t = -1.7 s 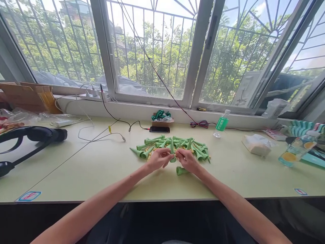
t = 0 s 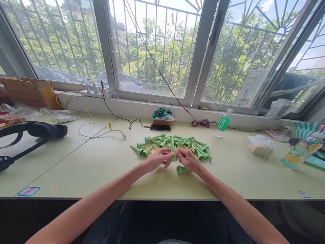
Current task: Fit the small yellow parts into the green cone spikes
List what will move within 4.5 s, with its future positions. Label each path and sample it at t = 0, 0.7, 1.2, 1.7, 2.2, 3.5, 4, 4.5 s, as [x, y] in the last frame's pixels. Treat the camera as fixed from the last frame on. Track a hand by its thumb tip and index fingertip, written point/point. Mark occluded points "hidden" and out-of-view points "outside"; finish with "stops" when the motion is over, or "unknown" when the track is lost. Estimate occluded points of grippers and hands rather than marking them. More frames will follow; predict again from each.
right hand: [176, 152]/[181, 159] [176, 151]/[180, 158] [176, 152]/[181, 159] [175, 154]/[180, 159] [180, 148]/[181, 152] [183, 152]/[181, 151] [183, 151]/[180, 152] [183, 150]/[178, 148]

